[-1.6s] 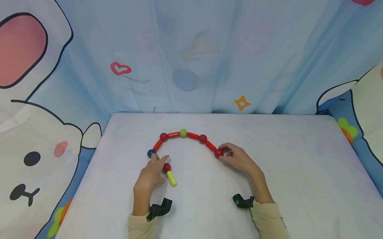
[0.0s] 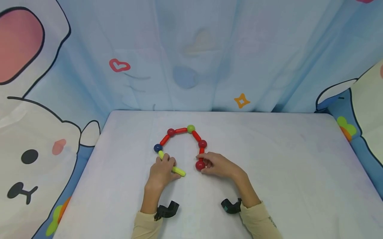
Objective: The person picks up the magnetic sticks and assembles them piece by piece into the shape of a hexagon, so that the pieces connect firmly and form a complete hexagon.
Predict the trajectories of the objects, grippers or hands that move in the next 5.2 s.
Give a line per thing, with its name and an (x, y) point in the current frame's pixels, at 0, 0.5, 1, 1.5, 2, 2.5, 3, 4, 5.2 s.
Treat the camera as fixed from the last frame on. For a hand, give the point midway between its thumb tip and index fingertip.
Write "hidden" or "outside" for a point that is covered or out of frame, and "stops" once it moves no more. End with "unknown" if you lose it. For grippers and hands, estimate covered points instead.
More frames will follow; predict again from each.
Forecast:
chain of magnetic sticks and balls: (181, 149) (182, 148) (183, 146) (184, 145) (185, 145) (189, 154) (190, 154) (191, 156) (193, 156)
left hand: (189, 170) (189, 169) (190, 165) (192, 162) (196, 161) (179, 149) (181, 149) (187, 151) (190, 150)
right hand: (209, 164) (209, 159) (209, 158) (209, 159) (209, 159) (220, 149) (221, 150) (218, 155) (217, 152)

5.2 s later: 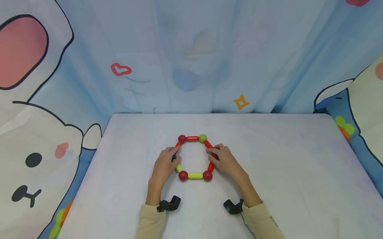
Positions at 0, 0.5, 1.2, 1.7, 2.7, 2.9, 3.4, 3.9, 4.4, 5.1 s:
chain of magnetic sticks and balls: (194, 157) (196, 156) (197, 156) (198, 155) (199, 157) (200, 157) (199, 157) (201, 155) stops
right hand: (218, 153) (220, 151) (221, 151) (224, 148) (226, 148) (227, 147) (227, 149) (228, 147) stops

